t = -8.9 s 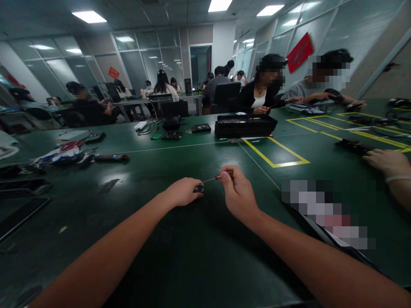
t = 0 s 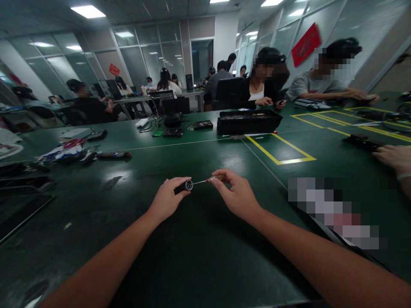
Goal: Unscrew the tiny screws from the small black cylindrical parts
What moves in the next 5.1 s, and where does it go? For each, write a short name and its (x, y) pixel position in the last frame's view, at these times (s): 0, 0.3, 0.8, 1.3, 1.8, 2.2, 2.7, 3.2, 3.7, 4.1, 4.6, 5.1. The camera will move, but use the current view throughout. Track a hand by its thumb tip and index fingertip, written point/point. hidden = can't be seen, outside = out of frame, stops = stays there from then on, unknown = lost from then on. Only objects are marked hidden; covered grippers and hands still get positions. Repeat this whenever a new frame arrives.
small red-handled screwdriver: (209, 180) (208, 182) (208, 184) (210, 186) (209, 186) (210, 185) (211, 184) (217, 179) (213, 180) (215, 178) (219, 174) (219, 174)
small black cylindrical part: (185, 186) (184, 186) (185, 186) (188, 188) (186, 187) (187, 187) (188, 188) (190, 190) (190, 190) (191, 189) (186, 184) (203, 197)
small round end insert: hidden hidden hidden hidden hidden hidden hidden hidden hidden (200, 188) (208, 196) (208, 194)
left hand: (187, 191)/(191, 178) (187, 190)/(191, 178) (188, 191)/(192, 178) (189, 193)/(194, 181) (189, 192)/(193, 179) (189, 192)/(194, 179) (190, 193)/(195, 180) (191, 194)/(196, 181) (194, 195)/(197, 182) (194, 194)/(198, 181) (191, 188)/(192, 175) (210, 200)/(209, 194)
right hand: (213, 179)/(211, 176) (210, 179)/(212, 184) (208, 181)/(218, 194) (211, 179)/(208, 188) (211, 183)/(205, 183) (213, 183)/(209, 175) (214, 181)/(213, 177) (223, 168)/(220, 173) (217, 175)/(214, 177) (219, 174)/(216, 175) (223, 171)/(219, 172) (222, 172)/(219, 172)

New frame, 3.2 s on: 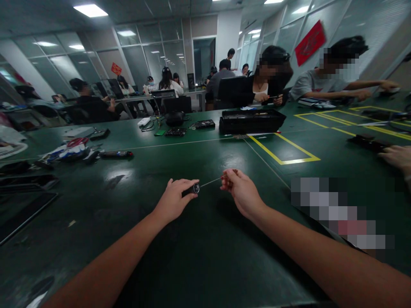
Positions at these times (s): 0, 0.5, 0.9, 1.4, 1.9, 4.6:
small black cylindrical part: (193, 189) (193, 190) (194, 189) (189, 183) (205, 196) hidden
small round end insert: hidden hidden (203, 187) (211, 195) (210, 193) hidden
left hand: (193, 193)/(199, 180) (196, 194)/(200, 181) (197, 193)/(200, 180) (194, 187)/(195, 175) (212, 200)/(212, 194) unknown
right hand: (226, 168)/(223, 173) (220, 174)/(217, 176) (222, 173)/(219, 175) (226, 171)/(222, 171) (226, 171)/(222, 171) (219, 175)/(216, 176)

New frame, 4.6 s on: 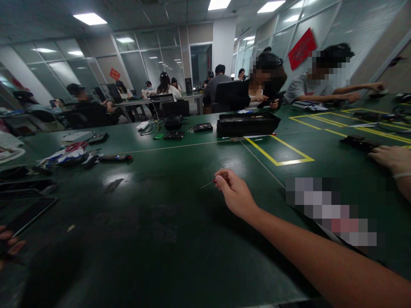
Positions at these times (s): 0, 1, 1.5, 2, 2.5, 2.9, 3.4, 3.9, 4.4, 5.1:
small black cylindrical part: hidden hidden hidden (63, 211) (184, 182) (188, 188) (187, 187) (187, 187) (187, 188) (186, 185)
right hand: (217, 177)/(214, 179) (216, 177)/(214, 179) (216, 178)/(213, 179) (215, 178)/(212, 179) (212, 182)/(209, 183) (214, 182)/(209, 180) (213, 183)/(208, 180) (212, 184)/(208, 181) (213, 182)/(209, 181) (215, 178)/(211, 182)

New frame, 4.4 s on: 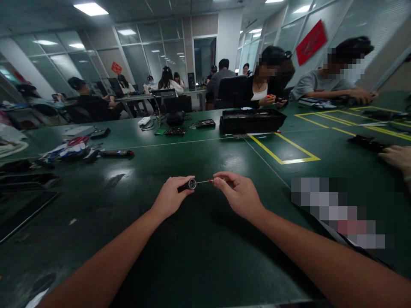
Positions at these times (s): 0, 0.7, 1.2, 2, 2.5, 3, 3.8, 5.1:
small red-handled screwdriver: (212, 181) (213, 179) (214, 184) (214, 182) (212, 183) (214, 183) (222, 177) (215, 181)
right hand: (215, 179)/(211, 178) (217, 176)/(214, 179) (214, 176)/(222, 197) (213, 183)/(212, 181) (214, 184)/(208, 177) (217, 181)/(212, 175) (227, 166)/(226, 172) (217, 180)/(215, 180)

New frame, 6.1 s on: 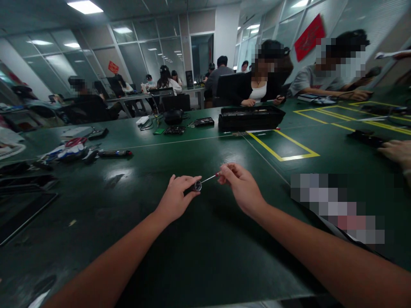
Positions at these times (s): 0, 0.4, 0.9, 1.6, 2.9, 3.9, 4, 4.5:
right hand: (222, 167)/(221, 170) (226, 164)/(224, 169) (217, 169)/(221, 180) (220, 171)/(213, 178) (225, 164)/(222, 169) (216, 170)/(221, 187) (215, 172)/(219, 187) (220, 170)/(212, 176)

